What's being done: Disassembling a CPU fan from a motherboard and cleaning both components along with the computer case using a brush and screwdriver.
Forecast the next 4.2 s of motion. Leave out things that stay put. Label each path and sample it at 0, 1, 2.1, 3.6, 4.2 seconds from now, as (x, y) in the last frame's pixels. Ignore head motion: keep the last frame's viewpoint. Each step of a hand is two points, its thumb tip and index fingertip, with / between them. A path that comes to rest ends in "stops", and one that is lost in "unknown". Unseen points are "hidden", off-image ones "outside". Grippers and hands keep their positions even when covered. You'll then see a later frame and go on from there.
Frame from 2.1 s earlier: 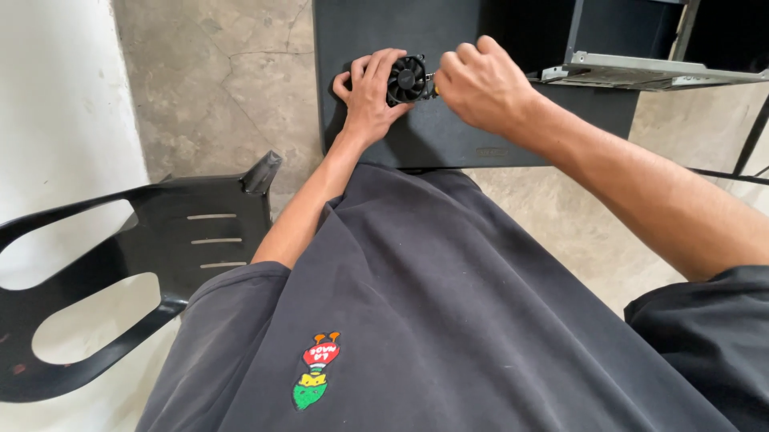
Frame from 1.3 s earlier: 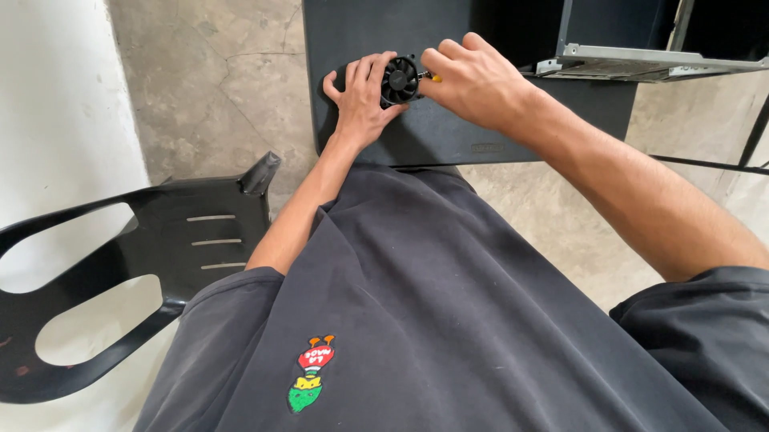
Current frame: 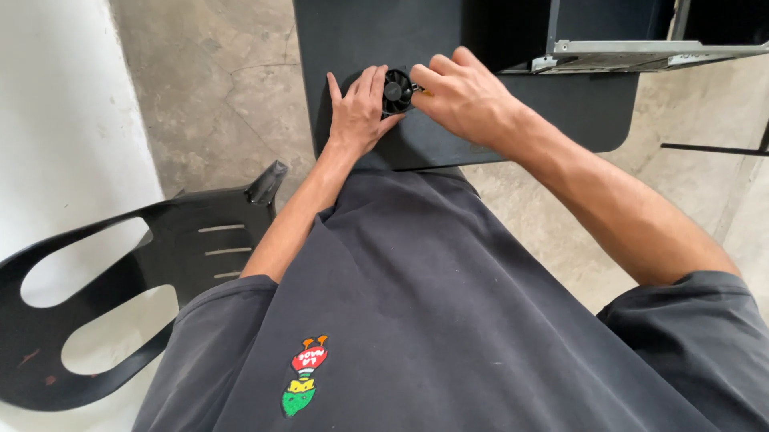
black CPU fan: (394, 91) (398, 101) (380, 68) (425, 86) (623, 165)
yellow-handled screwdriver: (424, 91) (447, 97) hidden (484, 67) (484, 67)
blue and yellow paintbrush: hidden hidden outside (498, 105) (635, 111)
left hand: (404, 114)/(382, 66) (408, 128)/(384, 67) (400, 96)/(371, 39) (437, 121)/(430, 52) (621, 191)/(653, 127)
right hand: (432, 87)/(440, 108) (436, 123)/(450, 103) outside (469, 97)/(476, 109) (620, 105)/(619, 108)

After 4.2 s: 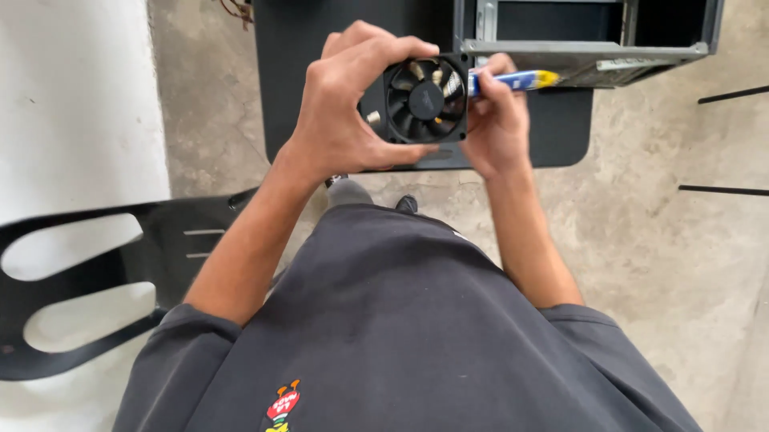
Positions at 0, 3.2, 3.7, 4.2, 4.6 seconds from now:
black CPU fan: (425, 100) hidden hidden outside outside
blue and yellow paintbrush: (499, 83) (441, 184) stops
left hand: (442, 134)/(430, 54) outside unknown
right hand: (481, 76)/(486, 81) (435, 178)/(436, 181) stops

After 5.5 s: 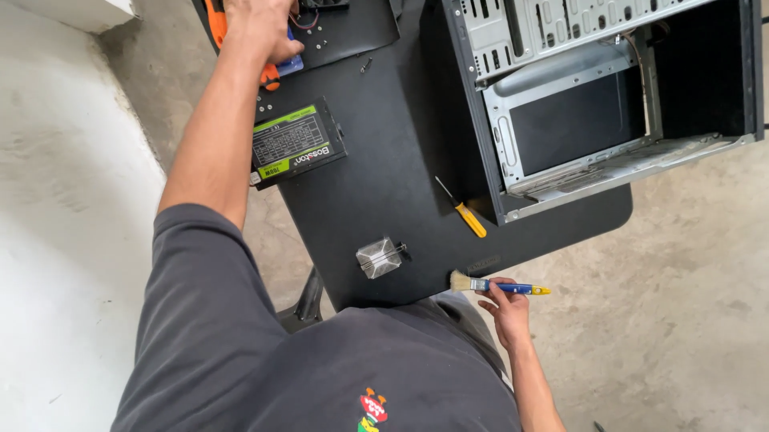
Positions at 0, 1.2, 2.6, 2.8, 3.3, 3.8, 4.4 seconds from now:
blue and yellow paintbrush: (497, 286) (504, 293) (436, 181) (420, 103) (422, 58) (425, 1) (381, 315)
metal heatsink retaining clip: (388, 253) (388, 253) (408, 138) (391, 73) (376, 44) (362, 15) (362, 15)
right hand: (491, 284)/(493, 283) (496, 290)/(498, 289) (412, 163)/(405, 163) (391, 75)/(397, 84) unknown

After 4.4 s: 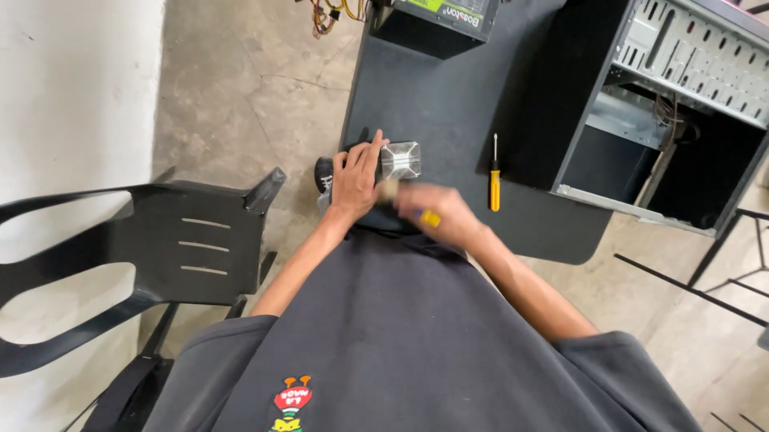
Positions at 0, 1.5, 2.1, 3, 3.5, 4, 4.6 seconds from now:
blue and yellow paintbrush: (411, 206) (461, 125) (438, 161) (471, 175) (486, 195) (490, 202) (498, 196)
aluminum heatsink: (400, 160) (403, 155) (401, 150) (406, 137) (435, 112) (482, 38) outside
left hand: (387, 178)/(377, 132) (386, 155)/(401, 131) (391, 166)/(398, 113) (391, 140)/(400, 148) (427, 121)/(429, 115) outside outside
right hand: (402, 206)/(398, 202) (451, 117)/(448, 123) (431, 156)/(429, 159) (478, 161)/(468, 169) (486, 189)/(471, 193) (486, 195)/(479, 199) (496, 191)/(486, 195)

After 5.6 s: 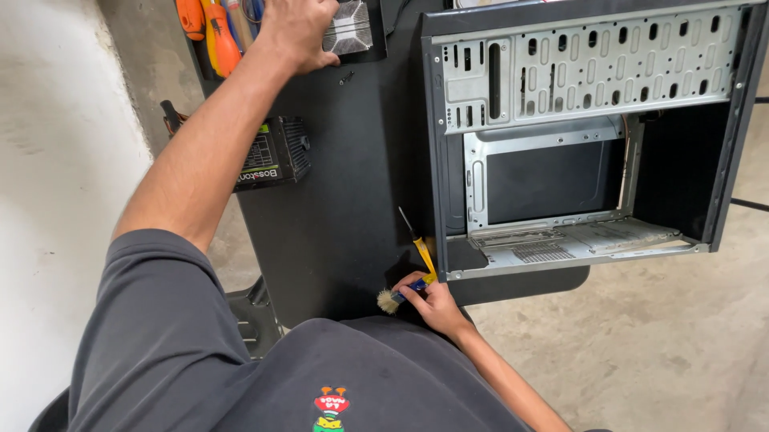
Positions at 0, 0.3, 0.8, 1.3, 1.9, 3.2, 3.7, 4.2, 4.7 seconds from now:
yellow-handled screwdriver: (419, 244) (419, 244) (419, 244) (419, 244) (419, 244) (406, 237) (418, 209) (419, 211) (404, 213)
blue and yellow paintbrush: (407, 290) (407, 287) (402, 290) (394, 302) (436, 336) (519, 177) (548, 175) (612, 192) (547, 132)
right hand: (401, 286)/(395, 291) (398, 288)/(393, 292) (394, 292)/(389, 298) (385, 305)/(380, 310) (426, 361)/(424, 352) (528, 202)/(522, 200) (547, 182)/(541, 183) (610, 203)/(608, 197) (559, 150)/(548, 152)

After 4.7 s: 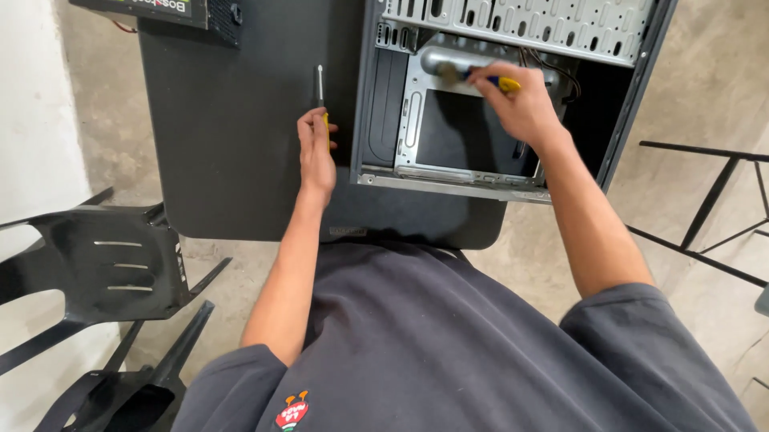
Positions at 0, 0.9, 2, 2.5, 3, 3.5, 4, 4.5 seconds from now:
yellow-handled screwdriver: (323, 114) (300, 126) (239, 156) stops
blue and yellow paintbrush: (479, 78) (342, 185) (256, 134) stops
open black computer case: (505, 84) (505, 84) (505, 84) (521, 98) (597, 261) (525, 277) (379, 209) (342, 182)
left hand: (314, 121)/(328, 113) (309, 147)/(302, 126) (447, 196)/(441, 158) (492, 207)/(490, 190) (498, 305)/(472, 275) (444, 304)/(440, 289) (391, 279)/(406, 266) (381, 246)/(393, 223)
right hand: (482, 80)/(473, 81) (345, 245)/(338, 235) (558, 196)/(545, 190) (587, 202)/(560, 185) (731, 414)/(718, 340) outside/(616, 350) (372, 347)/(389, 351) (285, 281)/(271, 256)

